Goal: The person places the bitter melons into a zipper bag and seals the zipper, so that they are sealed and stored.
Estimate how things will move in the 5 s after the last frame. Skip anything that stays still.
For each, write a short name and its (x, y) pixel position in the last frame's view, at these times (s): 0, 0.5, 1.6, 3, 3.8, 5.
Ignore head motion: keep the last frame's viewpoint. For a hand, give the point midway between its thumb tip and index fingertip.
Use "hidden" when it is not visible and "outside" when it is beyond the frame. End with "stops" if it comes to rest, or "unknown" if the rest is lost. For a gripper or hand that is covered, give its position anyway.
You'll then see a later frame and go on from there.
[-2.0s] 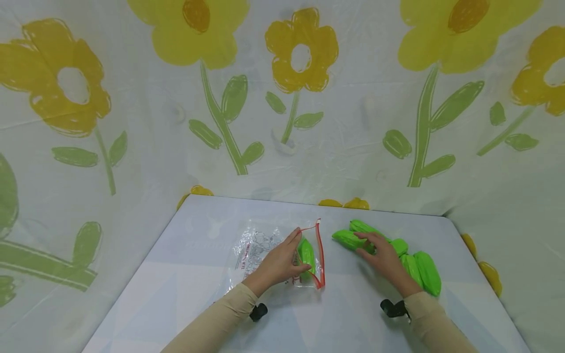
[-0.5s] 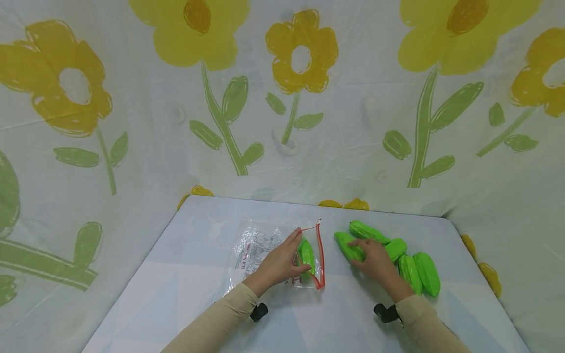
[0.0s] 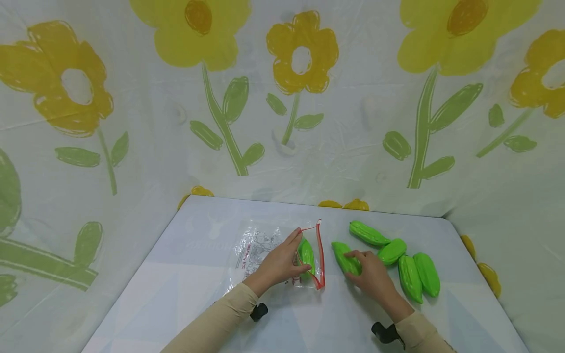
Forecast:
green bitter melon: (346, 259) (346, 260) (342, 266) (341, 260) (329, 259) (317, 260)
right hand: (345, 266) (344, 265) (340, 269) (339, 263) (328, 265) (316, 262)

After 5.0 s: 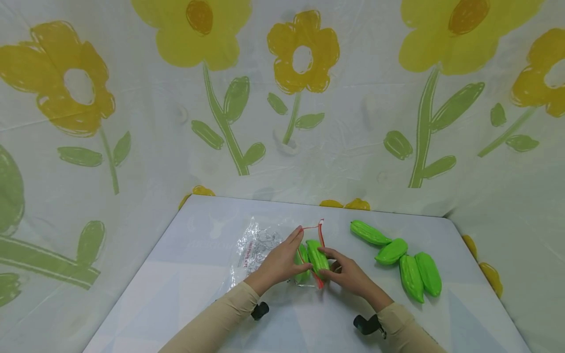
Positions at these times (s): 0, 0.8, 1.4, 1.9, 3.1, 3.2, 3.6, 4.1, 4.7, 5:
right hand: (317, 261) (315, 262) (313, 264) (314, 264) (338, 267) (341, 267) (352, 270) (377, 268) (401, 270) (408, 273)

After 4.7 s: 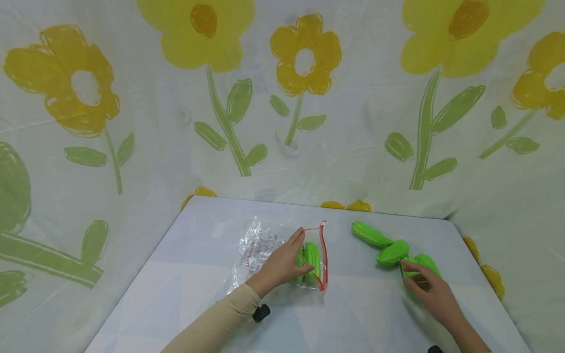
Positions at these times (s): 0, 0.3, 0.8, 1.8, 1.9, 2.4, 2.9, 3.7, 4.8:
green bitter melon: (411, 277) (412, 279) (413, 279) (372, 278) (367, 277) (360, 272) stops
right hand: (402, 271) (409, 274) (410, 281) (372, 276) (368, 275) (359, 270) stops

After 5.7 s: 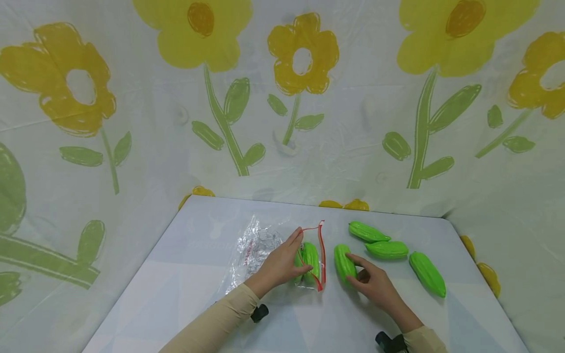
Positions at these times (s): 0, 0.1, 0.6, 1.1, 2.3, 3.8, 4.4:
green bitter melon: (345, 267) (343, 267) (336, 265) (331, 264) (319, 260) (313, 260) (313, 260)
right hand: (344, 268) (343, 267) (336, 268) (330, 269) (320, 260) (316, 264) (331, 266)

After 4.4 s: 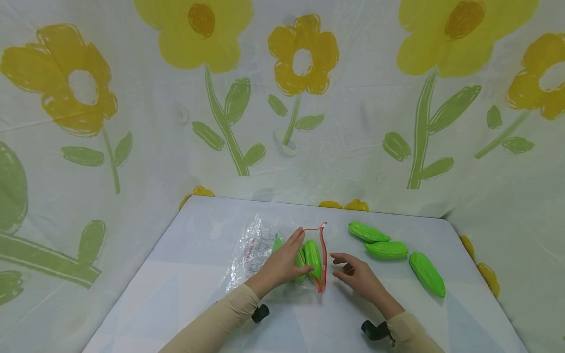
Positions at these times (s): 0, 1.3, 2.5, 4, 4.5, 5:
green bitter melon: (427, 275) (427, 275) (426, 273) (408, 280) (393, 282) (376, 279)
right hand: (331, 266) (375, 266) (420, 262) (407, 279) (391, 281) (375, 279)

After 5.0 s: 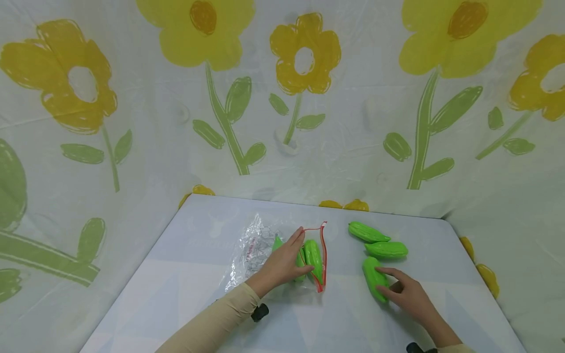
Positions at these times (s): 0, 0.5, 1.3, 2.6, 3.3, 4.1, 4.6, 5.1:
green bitter melon: (376, 279) (365, 274) (356, 271) (341, 268) (335, 267) (334, 267) (329, 269) (324, 269)
right hand: (375, 279) (364, 274) (354, 269) (341, 269) (334, 270) (332, 269) (328, 270) (323, 270)

